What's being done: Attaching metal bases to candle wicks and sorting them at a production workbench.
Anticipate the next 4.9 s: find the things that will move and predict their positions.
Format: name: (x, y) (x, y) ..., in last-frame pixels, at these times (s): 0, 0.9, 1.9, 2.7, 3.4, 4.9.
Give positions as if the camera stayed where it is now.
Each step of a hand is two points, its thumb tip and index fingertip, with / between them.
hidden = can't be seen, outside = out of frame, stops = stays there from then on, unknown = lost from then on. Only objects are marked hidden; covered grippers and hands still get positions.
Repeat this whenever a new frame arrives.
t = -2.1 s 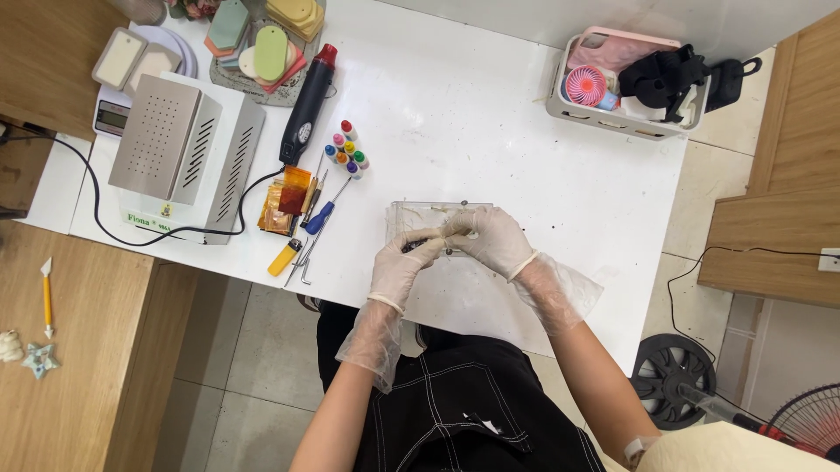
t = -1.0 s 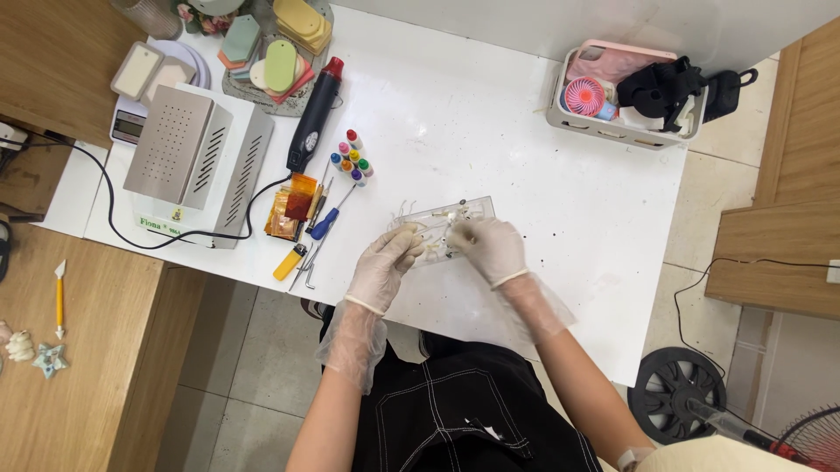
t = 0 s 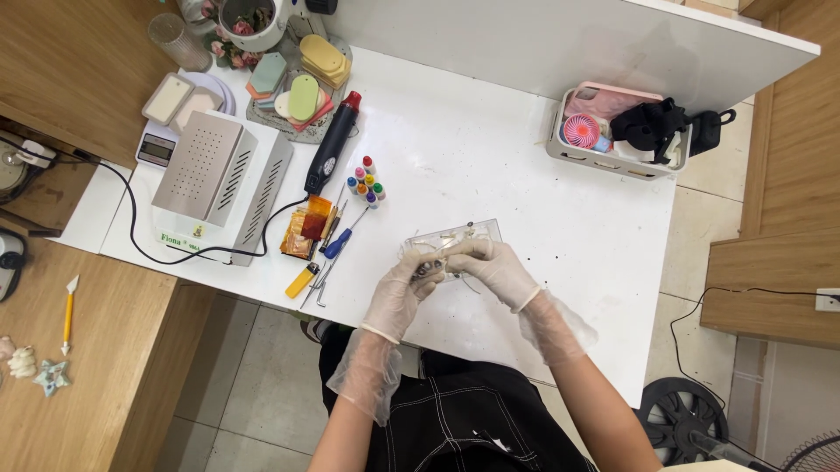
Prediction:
bundle of white candle wicks with metal bases: (423, 261) (394, 265) (407, 254) (387, 243) (401, 270) (386, 289)
left hand: (413, 255)/(430, 260) (398, 273)/(408, 261) (411, 250)/(425, 255) (412, 264)/(412, 256) (402, 301)/(408, 288) (383, 303)/(393, 307)
right hand: (456, 260)/(449, 256) (475, 241)/(478, 231) (435, 264)/(441, 252) (426, 257)/(427, 257) (413, 271)/(400, 281) (388, 269)/(379, 281)

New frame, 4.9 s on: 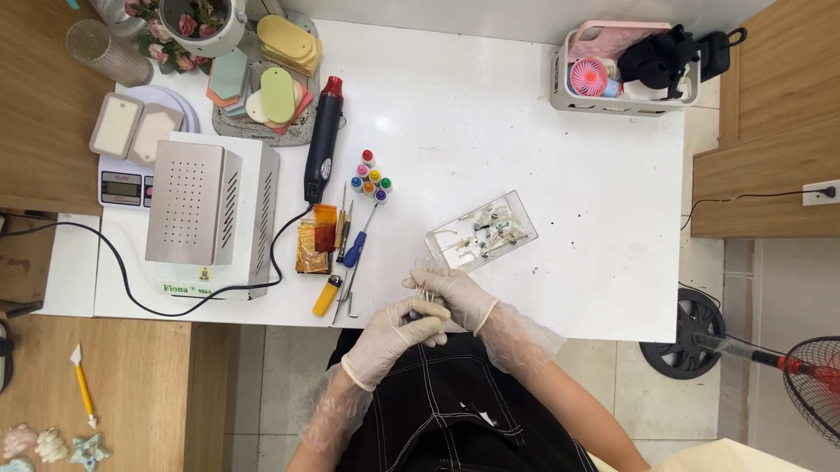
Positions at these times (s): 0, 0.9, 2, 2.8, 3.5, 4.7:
bundle of white candle wicks with metal bases: (427, 299) (433, 296) (399, 281) (422, 271) (465, 259) (443, 292)
left hand: (437, 321)/(445, 321) (432, 293)/(443, 306) (400, 281)/(414, 278) (432, 257)/(448, 261) (491, 257)/(482, 251) (459, 323)/(467, 323)
right hand: (419, 273)/(410, 286) (423, 269)/(413, 285) (460, 252)/(461, 237) (493, 231)/(484, 234) (497, 248)/(491, 247) (453, 267)/(442, 275)

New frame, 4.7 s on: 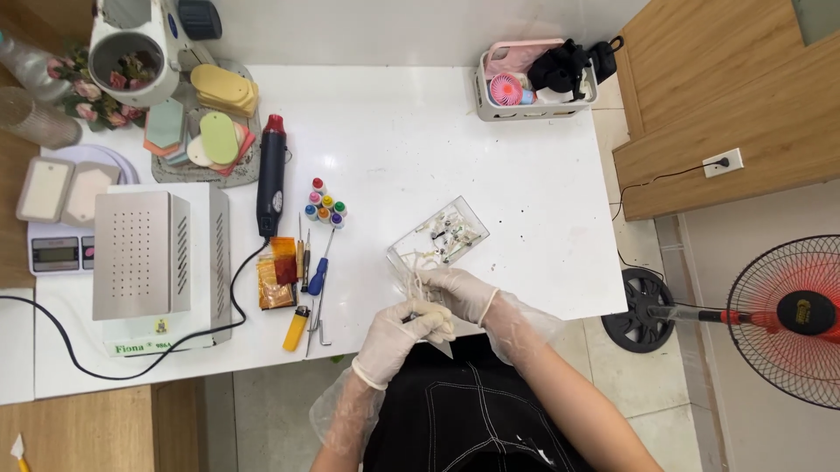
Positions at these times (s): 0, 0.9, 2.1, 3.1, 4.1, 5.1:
bundle of white candle wicks with metal bases: (417, 294) (366, 271) (415, 250) (420, 252) (399, 265) (384, 269)
left hand: (438, 318)/(445, 317) (393, 271)/(399, 265) (445, 253)/(440, 241) (440, 255)/(441, 252) (421, 270)/(424, 267) (406, 265)/(414, 264)
right hand: (422, 270)/(413, 280) (435, 244)/(441, 241) (454, 256)/(449, 241) (455, 239)/(449, 242) (465, 221)/(470, 220) (449, 224)/(446, 214)

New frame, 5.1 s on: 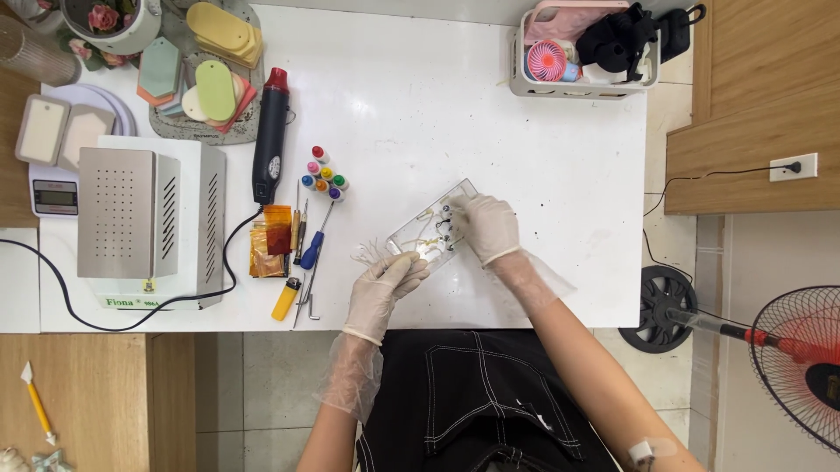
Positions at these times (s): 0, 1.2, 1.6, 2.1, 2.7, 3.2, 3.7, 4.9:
bundle of white candle wicks with metal bases: (379, 260) (403, 247) (411, 250) (404, 255) (421, 267) (410, 275) (387, 264) (385, 260)
left hand: (403, 259)/(413, 257) (427, 241)/(436, 238) (444, 248)/(442, 243) (440, 266)/(434, 265) (425, 272)/(437, 276) (427, 288)/(435, 288) (413, 272)/(422, 269) (422, 264)/(421, 264)
right hand: (459, 215)/(459, 204) (446, 236)/(439, 237) (451, 241)/(445, 237) (444, 263)/(443, 269) (444, 264)/(438, 270) (435, 254)/(437, 259) (454, 226)/(456, 238) (473, 228)/(474, 232)

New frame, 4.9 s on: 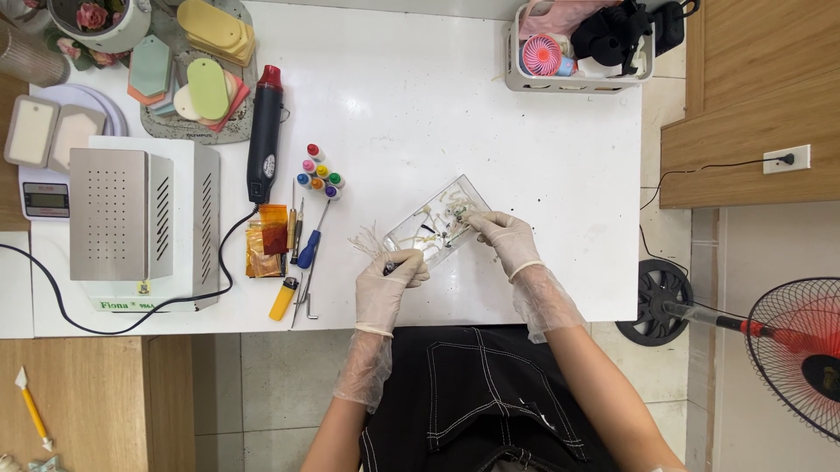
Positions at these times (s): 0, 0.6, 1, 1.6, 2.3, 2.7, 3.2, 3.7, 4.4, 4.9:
bundle of white candle wicks with metal bases: (379, 254) (372, 261) (382, 250) (399, 254) (391, 256) (392, 247) (394, 241) (386, 241) (403, 248) (428, 266)
left hand: (417, 258)/(416, 257) (407, 256)/(410, 251) (414, 248)/(418, 244) (408, 257)/(410, 253) (412, 256)/(419, 252) (414, 238)/(424, 238) (421, 240)/(426, 237) (435, 253)/(427, 237) (433, 261)/(438, 260) (463, 300)/(468, 295)
right hand: (468, 221)/(469, 225) (463, 218)/(464, 223) (480, 223)/(480, 230) (471, 227)/(466, 234) (444, 230)/(453, 224) (437, 249)/(438, 233) (441, 252)/(435, 237) (460, 264)/(452, 239) (454, 252)/(444, 257) (458, 255)/(448, 244)

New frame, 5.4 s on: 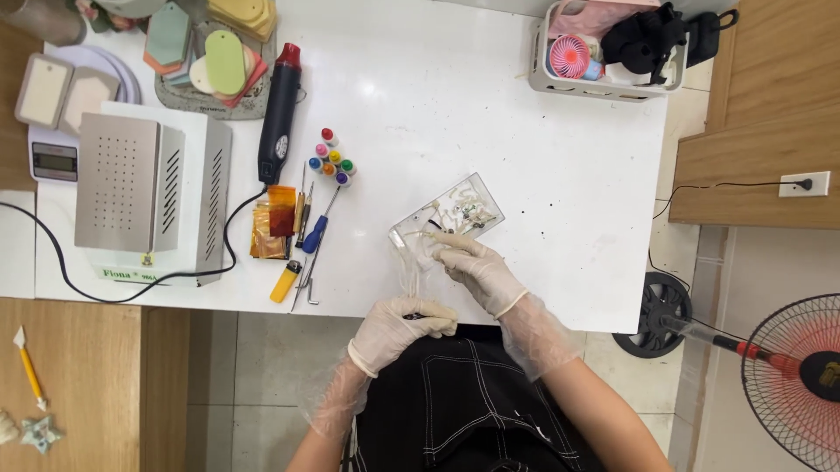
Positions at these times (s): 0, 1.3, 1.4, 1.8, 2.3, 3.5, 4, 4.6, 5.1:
bundle of white candle wicks with metal bases: (412, 288) (364, 283) (364, 278) (381, 243) (407, 226) (426, 235) (413, 228) (431, 241) (386, 230)
single white candle wick: hidden (448, 221) (448, 227) (449, 227) (451, 231) (452, 242) (457, 239) (450, 219) (442, 237)
left hand: (444, 322)/(451, 318) (402, 289)/(406, 282) (405, 286)/(409, 278) (418, 242)/(423, 237) (447, 241)/(445, 238) (415, 237)/(434, 233) (438, 243)/(440, 232) (438, 259)/(451, 256) (409, 248)/(415, 227)
right hand: (447, 255)/(439, 236) (457, 221)/(460, 208) (458, 220)/(462, 210) (458, 229)/(461, 224) (456, 245)/(460, 248) (464, 245)/(464, 245) (465, 247)/(470, 249) (460, 221)/(461, 215) (457, 234)/(457, 237)

